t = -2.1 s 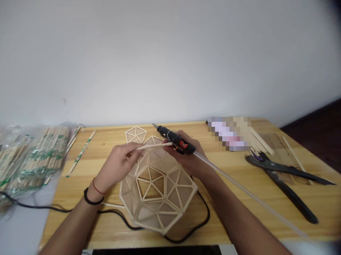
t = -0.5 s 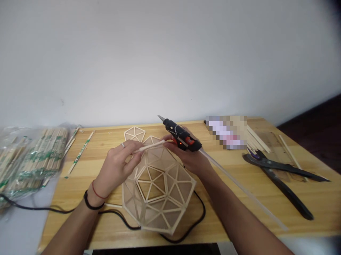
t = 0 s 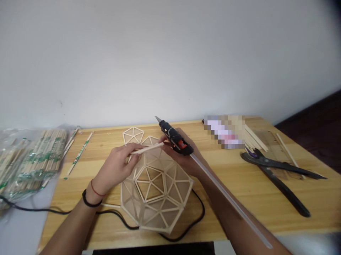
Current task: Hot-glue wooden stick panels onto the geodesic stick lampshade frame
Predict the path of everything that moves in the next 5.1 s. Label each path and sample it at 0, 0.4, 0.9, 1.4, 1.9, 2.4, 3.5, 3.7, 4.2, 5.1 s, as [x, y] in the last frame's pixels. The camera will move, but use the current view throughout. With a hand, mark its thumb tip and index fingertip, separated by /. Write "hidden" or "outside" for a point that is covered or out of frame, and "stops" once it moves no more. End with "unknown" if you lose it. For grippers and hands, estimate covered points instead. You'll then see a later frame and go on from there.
geodesic stick lampshade frame: [156, 188] [156, 189] [156, 189] [156, 190] [156, 189] [156, 190] [153, 190] [152, 189] [151, 190] [133, 175]
pentagonal stick panel with paper backing: [148, 148] [148, 148] [147, 149] [146, 149] [146, 149] [147, 149] [145, 148] [145, 148] [144, 146] [126, 134]
left hand: [139, 153]/[145, 149] [140, 153]/[147, 150] [140, 155]/[146, 150] [141, 153]/[151, 149] [142, 156]/[151, 148] [141, 155]/[152, 148] [140, 156]/[146, 153] [137, 155]/[141, 154] [136, 155]/[141, 154] [129, 150]/[133, 147]
right hand: [162, 145]/[164, 140] [160, 147]/[162, 142] [159, 148]/[161, 142] [159, 149]/[160, 143] [160, 149]/[158, 144] [160, 149]/[160, 145] [159, 149]/[164, 145] [159, 149]/[165, 145] [157, 148]/[160, 144] [163, 140]/[164, 142]

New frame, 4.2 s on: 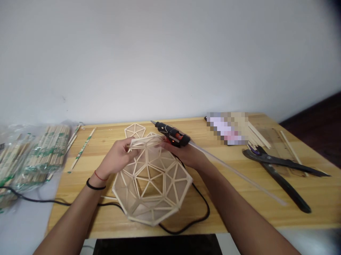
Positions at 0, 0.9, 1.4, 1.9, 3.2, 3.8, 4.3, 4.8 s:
black hot glue gun: [172, 135] [177, 131] [177, 131] [176, 132] [175, 138] [174, 142] [171, 145] [172, 146]
geodesic stick lampshade frame: [152, 183] [135, 169] [141, 185] [143, 184] [145, 187] [145, 199] stops
pentagonal stick panel with paper backing: [146, 142] [128, 130] [134, 140] [140, 145] [125, 135] [144, 150] stops
left hand: [138, 150]/[143, 149] [131, 145]/[135, 142] [131, 148]/[135, 149] [135, 149]/[142, 146] [122, 138]/[121, 124] [140, 158]/[137, 165] [142, 157]/[140, 163] [143, 157]/[140, 163]
right hand: [159, 143]/[162, 140] [164, 135]/[165, 138] [164, 134]/[166, 142] [164, 137]/[166, 140] [163, 144]/[161, 141] [161, 150]/[155, 141] [161, 156]/[159, 152] [163, 158]/[159, 152]

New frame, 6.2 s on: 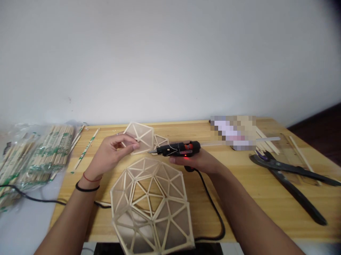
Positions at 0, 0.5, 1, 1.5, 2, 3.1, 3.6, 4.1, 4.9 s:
pentagonal stick panel with paper backing: [138, 137] [131, 133] [128, 132] [128, 133] [125, 132] [88, 124] [92, 120] [145, 150] [148, 153]
left hand: [139, 146]/[138, 147] [130, 136]/[128, 142] [130, 136]/[128, 140] [127, 136]/[126, 142] [127, 135]/[126, 137] [98, 125]/[93, 128] [97, 124]/[100, 122] [145, 162]/[145, 159] [149, 162]/[145, 169]

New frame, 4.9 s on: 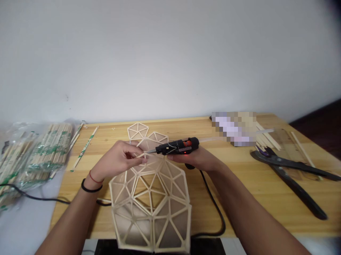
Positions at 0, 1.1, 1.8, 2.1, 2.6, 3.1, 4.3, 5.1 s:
geodesic stick lampshade frame: [150, 204] [145, 203] [142, 203] [142, 202] [147, 205] [147, 206] [142, 203] [141, 197]
left hand: [149, 159]/[145, 166] [145, 158]/[144, 162] [142, 158]/[141, 163] [143, 159]/[140, 164] [147, 161]/[142, 168] [147, 162]/[142, 168] [144, 159]/[139, 165] [143, 157]/[138, 163]
right hand: [166, 158]/[161, 153] [170, 159]/[171, 156] [172, 160]/[178, 159] [170, 159]/[167, 154] [166, 160]/[163, 155] [167, 160]/[166, 158] [176, 161]/[184, 159] [179, 159]/[185, 160]

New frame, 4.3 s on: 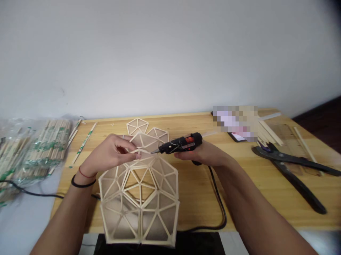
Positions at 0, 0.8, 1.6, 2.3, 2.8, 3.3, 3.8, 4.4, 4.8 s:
black hot glue gun: [180, 144] [181, 144] [193, 125] [190, 131] [179, 138] [174, 139] stops
geodesic stick lampshade frame: [139, 198] [138, 193] [142, 179] [142, 182] [139, 183] [138, 184] [139, 186] [141, 188] [141, 190]
pentagonal stick panel with paper backing: [143, 145] [141, 145] [151, 126] [154, 136] [151, 138] [149, 141] [148, 144] [149, 148] [149, 148]
left hand: [141, 155]/[137, 161] [141, 153]/[136, 159] [139, 141]/[151, 135] [139, 146]/[140, 137] [136, 141]/[139, 143] [139, 147]/[143, 142] [138, 148]/[141, 147] [136, 148]/[144, 146] [135, 150]/[144, 148]
right hand: [174, 156]/[183, 155] [177, 155]/[184, 155] [168, 131]/[171, 124] [165, 139]/[173, 136] [161, 147]/[171, 142] [157, 152]/[164, 145] [158, 149]/[162, 144] [159, 156]/[165, 150] [160, 156]/[166, 150]

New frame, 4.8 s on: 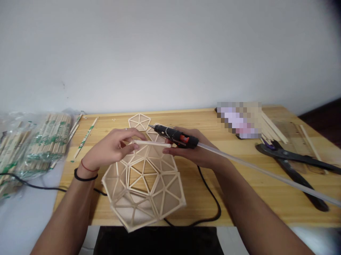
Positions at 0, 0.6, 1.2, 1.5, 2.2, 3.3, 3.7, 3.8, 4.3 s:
black hot glue gun: [176, 137] [176, 132] [201, 119] [207, 127] [177, 142] [178, 142] [181, 142] [181, 143] [184, 142]
geodesic stick lampshade frame: [144, 185] [146, 180] [155, 174] [152, 177] [158, 184] [158, 185] [158, 185] [158, 184] [160, 182]
pentagonal stick panel with paper backing: [151, 144] [150, 136] [146, 132] [144, 132] [151, 136] [155, 136] stops
left hand: [137, 145]/[147, 143] [136, 141]/[143, 138] [135, 144]/[140, 145] [131, 145]/[139, 145] [134, 149]/[144, 139] [138, 148]/[152, 130] [137, 147]/[152, 136] stops
right hand: [163, 152]/[169, 146] [163, 143]/[168, 139] [180, 122]/[184, 124] [180, 136]/[186, 135] [166, 149]/[167, 146] [172, 149]/[177, 152] [176, 149]/[181, 152] [177, 149]/[183, 152] [180, 149]/[182, 152]

